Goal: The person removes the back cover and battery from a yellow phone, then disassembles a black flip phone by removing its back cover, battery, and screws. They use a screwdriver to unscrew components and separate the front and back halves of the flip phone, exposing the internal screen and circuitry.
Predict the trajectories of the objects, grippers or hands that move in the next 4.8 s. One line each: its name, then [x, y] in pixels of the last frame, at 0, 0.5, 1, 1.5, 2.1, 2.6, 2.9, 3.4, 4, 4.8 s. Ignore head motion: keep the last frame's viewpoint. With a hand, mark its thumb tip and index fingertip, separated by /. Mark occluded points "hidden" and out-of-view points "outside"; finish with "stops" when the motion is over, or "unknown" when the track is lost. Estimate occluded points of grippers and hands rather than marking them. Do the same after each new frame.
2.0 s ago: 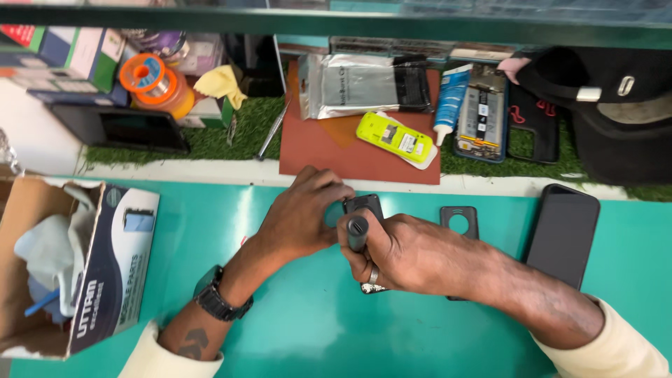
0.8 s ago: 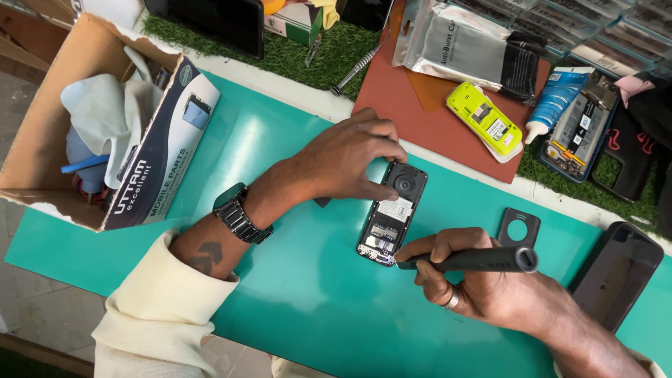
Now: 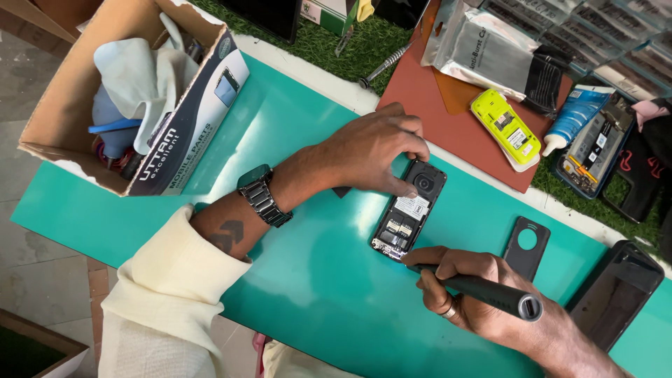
dark grey electric screwdriver: [475, 287] [470, 293] [470, 292] [477, 279] [452, 239] [431, 275] [401, 290] [399, 287] [432, 246] [441, 238]
right hand: [423, 293]/[443, 294] [422, 291]/[441, 294] [423, 291]/[439, 291] [426, 282]/[449, 268] [415, 250]/[434, 230] [397, 267]/[413, 260] [386, 294]/[392, 286] [372, 287]/[379, 261] [391, 264]/[407, 249] [401, 247]/[424, 237]

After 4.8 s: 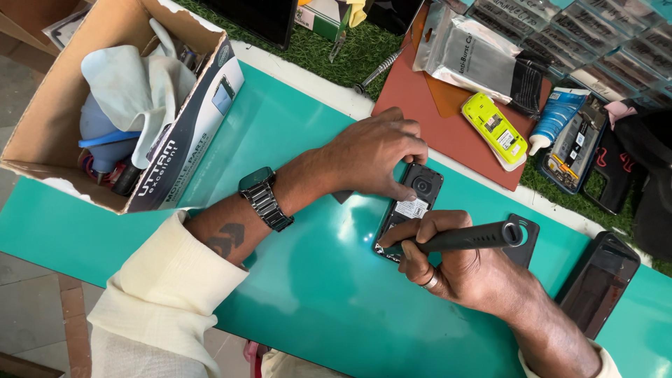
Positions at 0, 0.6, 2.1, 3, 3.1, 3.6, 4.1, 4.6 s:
black keypad phone: [408, 210] [408, 214] [428, 187] [422, 191] [423, 190] [426, 195] [474, 188] [445, 212]
dark grey electric screwdriver: [454, 240] [508, 232] [468, 175] stops
left hand: [409, 200]/[410, 166] [408, 200]/[409, 167] [401, 249]/[399, 156] [396, 265]/[386, 168] [396, 265]/[386, 169] [396, 264]/[383, 169] [397, 255]/[388, 159] [426, 221]/[430, 153]
right hand: [404, 249]/[427, 239] [456, 240]/[476, 223] [440, 220]/[447, 195] [412, 224]/[412, 191] [413, 224]/[414, 190] [414, 226]/[416, 195] [500, 191]/[476, 168] [480, 204]/[445, 191]

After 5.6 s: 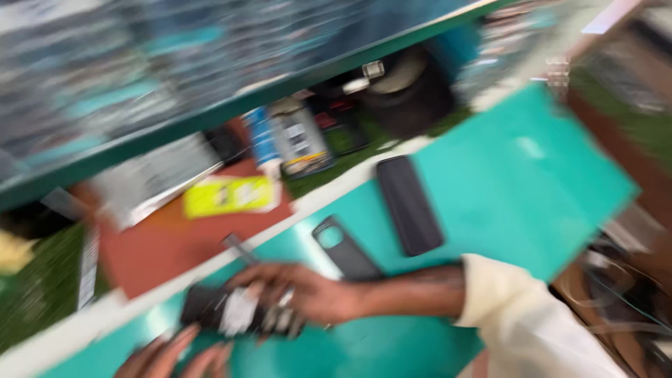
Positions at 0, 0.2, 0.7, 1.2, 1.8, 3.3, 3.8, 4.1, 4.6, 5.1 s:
black keypad phone: [242, 313] [255, 294] [252, 303] [255, 297] [252, 294] [285, 241] [289, 251] [288, 252] [257, 312] [262, 315]
dark grey electric screwdriver: [242, 252] [242, 252] [242, 252] [242, 252] [242, 252] [242, 252] [242, 252] [242, 252] [242, 252] [305, 248]
black phone battery: [142, 375] [142, 375] [142, 375] [142, 375] [142, 375] [142, 375] [142, 375] [142, 374] outside outside
right hand: [263, 302]/[235, 289] [268, 274]/[247, 271] [267, 288]/[245, 284] [267, 268]/[243, 273] [280, 247]/[237, 264] [294, 214]/[268, 206] [299, 232]/[277, 219] [297, 235]/[275, 221] [268, 316]/[235, 271] [305, 254]/[304, 234]

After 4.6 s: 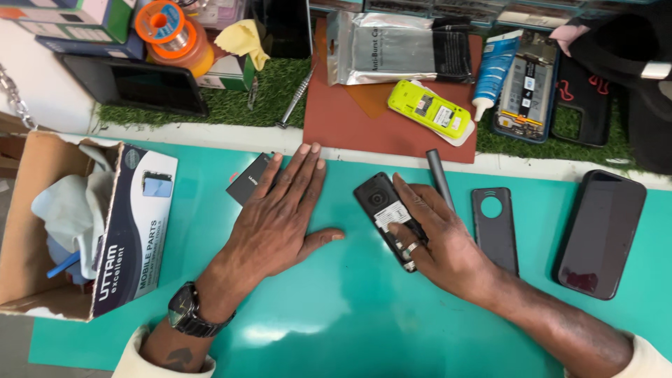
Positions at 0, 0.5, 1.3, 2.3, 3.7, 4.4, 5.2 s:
dark grey electric screwdriver: [443, 189] [460, 201] [539, 235] [520, 267] [528, 257] [528, 256] [552, 268]
left hand: [342, 236]/[318, 164] [373, 269]/[370, 194] [396, 300]/[414, 243] [396, 300]/[415, 245] [398, 300]/[415, 246] [397, 300]/[415, 247] [406, 293]/[412, 246]
right hand: [395, 230]/[397, 176] [457, 205]/[467, 187] [484, 242]/[514, 221] [464, 257]/[489, 244] [468, 254]/[496, 238] [468, 253]/[494, 236] [477, 263]/[511, 244]

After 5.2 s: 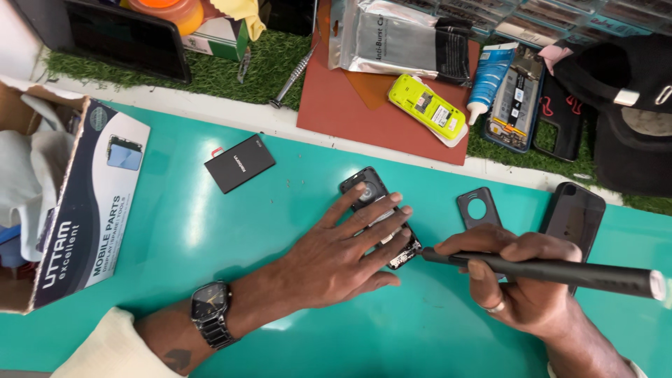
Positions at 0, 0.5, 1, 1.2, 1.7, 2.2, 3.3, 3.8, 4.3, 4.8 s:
black keypad phone: [380, 217] [381, 218] [381, 218] [379, 218] [372, 213] [373, 218] [374, 221] [380, 226] [388, 231] [396, 239]
dark grey electric screwdriver: [541, 270] [505, 221] [454, 185] [493, 202] stops
left hand: [392, 289]/[401, 243] [314, 200]/[305, 193] [301, 200]/[297, 190] [342, 222]/[340, 199] [388, 224]/[356, 154] [390, 227]/[364, 158] [392, 232]/[376, 162] [377, 260]/[382, 171] [394, 293]/[398, 182] [402, 302]/[409, 196]
right hand: [469, 262]/[508, 245] [469, 228]/[489, 195] [427, 236]/[442, 188] [385, 268]/[395, 213] [400, 279]/[383, 237] [396, 284]/[382, 240] [394, 283]/[392, 247] [396, 278]/[396, 246] [402, 267]/[408, 219] [407, 265]/[430, 201]

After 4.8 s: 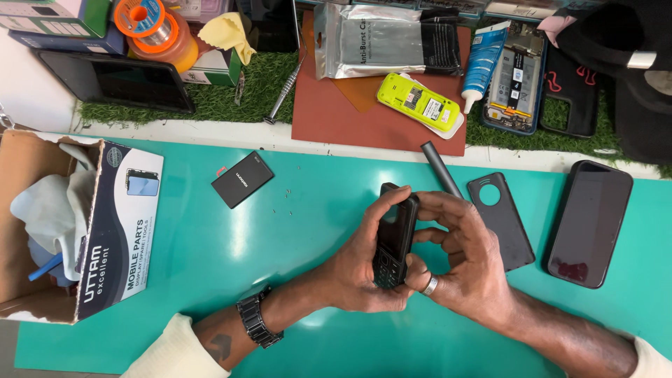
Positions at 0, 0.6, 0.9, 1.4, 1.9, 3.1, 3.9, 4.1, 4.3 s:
black keypad phone: [395, 237] [404, 250] [408, 256] [402, 249] [395, 265] [375, 249] [404, 248] [406, 238] [397, 231]
black phone front housing: hidden hidden hidden hidden hidden hidden [395, 265] [395, 245] [362, 154]
left hand: [407, 299]/[405, 193] [403, 305]/[419, 207] [397, 305]/[416, 201] [368, 260]/[408, 208] [362, 255]/[392, 232] [345, 241]/[377, 218] [358, 250]/[376, 226] [353, 229]/[366, 206] [334, 191]/[338, 175]
right hand: [403, 262]/[422, 197] [442, 238]/[438, 213] [448, 237]/[439, 215] [450, 248]/[439, 226] [432, 279]/[411, 256] [429, 278]/[426, 268] [422, 236]/[402, 220] [418, 233]/[400, 212] [407, 267]/[393, 203]

